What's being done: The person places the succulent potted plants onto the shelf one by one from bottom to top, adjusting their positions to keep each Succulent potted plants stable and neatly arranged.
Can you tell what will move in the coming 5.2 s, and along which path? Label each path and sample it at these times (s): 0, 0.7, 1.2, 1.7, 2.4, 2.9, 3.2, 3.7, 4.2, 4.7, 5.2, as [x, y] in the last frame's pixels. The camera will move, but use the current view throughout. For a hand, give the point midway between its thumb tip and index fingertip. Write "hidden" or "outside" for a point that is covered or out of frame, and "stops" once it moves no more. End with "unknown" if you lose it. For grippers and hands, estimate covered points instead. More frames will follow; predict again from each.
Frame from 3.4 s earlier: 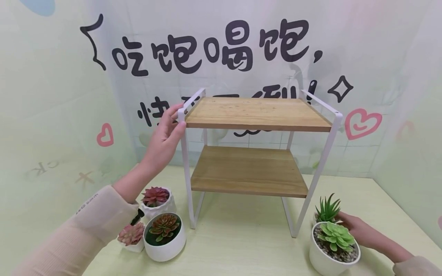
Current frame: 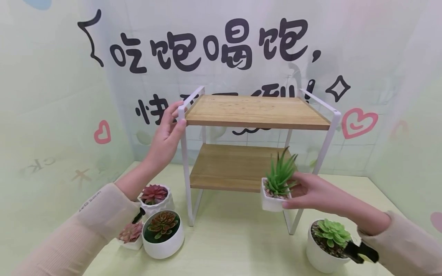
spiky green aloe in small square white pot: [277, 188] [236, 165] [221, 155] [215, 154] [211, 158] stops
right hand: [273, 192] [231, 168] [218, 158] [212, 156] [208, 161] [208, 161] [215, 157] [252, 179] [305, 217] [338, 229] [336, 234]

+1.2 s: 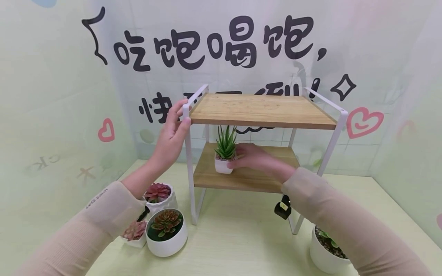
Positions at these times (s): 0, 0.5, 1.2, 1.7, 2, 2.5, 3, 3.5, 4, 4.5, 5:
spiky green aloe in small square white pot: [225, 154] [219, 153] [215, 157] stops
green rosette succulent in tall round white pot: [329, 250] [329, 250] [329, 250] [329, 250] [329, 250] [329, 250] [329, 250] [329, 250] [329, 250] [336, 240] [339, 242]
right hand: [222, 157] [215, 155] [212, 160] [211, 160] [219, 156] [256, 179] [309, 217] [342, 229] [340, 234] [336, 239] [337, 239]

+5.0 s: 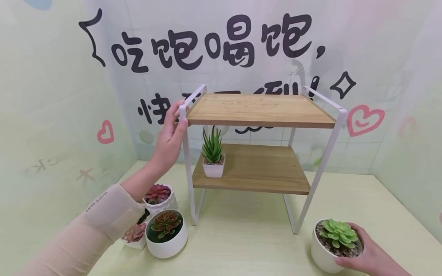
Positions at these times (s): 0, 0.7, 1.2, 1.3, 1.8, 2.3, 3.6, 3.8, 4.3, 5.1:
green rosette succulent in tall round white pot: [336, 245] [335, 245] [329, 241] [325, 238] [308, 214] [280, 186] [248, 156] stops
right hand: [338, 238] [337, 239] [328, 233] [325, 229] [308, 204] [281, 176] [244, 148] [243, 147] [246, 146] [283, 153]

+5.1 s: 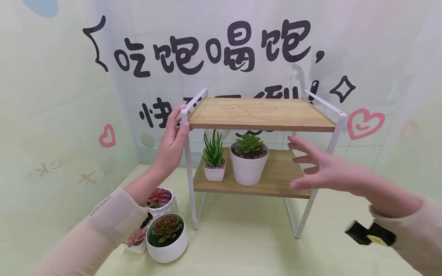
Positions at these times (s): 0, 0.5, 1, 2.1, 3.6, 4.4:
left hand: [181, 114] [181, 114] [181, 114] [181, 114] [120, 226] [123, 236]
right hand: [283, 156] [340, 104] [330, 109] [327, 112] stops

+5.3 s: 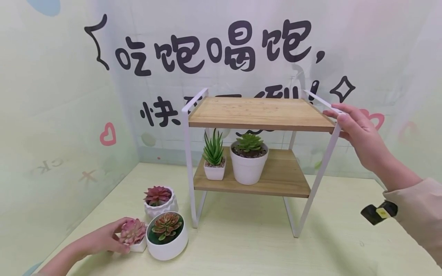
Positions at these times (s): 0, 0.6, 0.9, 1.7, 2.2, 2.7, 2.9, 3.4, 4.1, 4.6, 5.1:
pink succulent in small square white pot: [133, 235] [131, 236] [126, 230] [151, 210] [206, 211] [262, 191] [275, 186] [290, 178] [291, 170] [291, 166] [291, 163]
left hand: [128, 235] [124, 235] [119, 231] [144, 210] [198, 211] [252, 192] [264, 187] [282, 181] [281, 170] [283, 165] [280, 165]

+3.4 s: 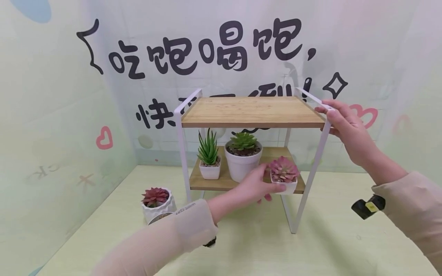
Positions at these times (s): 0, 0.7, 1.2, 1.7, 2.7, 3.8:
pink succulent in small square white pot: [283, 175] [285, 167] [284, 163] stops
red-green succulent in wide round white pot: [161, 217] [161, 217] [161, 217] [161, 217] [161, 217] [165, 234]
left hand: [276, 178] [275, 167] [277, 163] [274, 162] [191, 191] [151, 226]

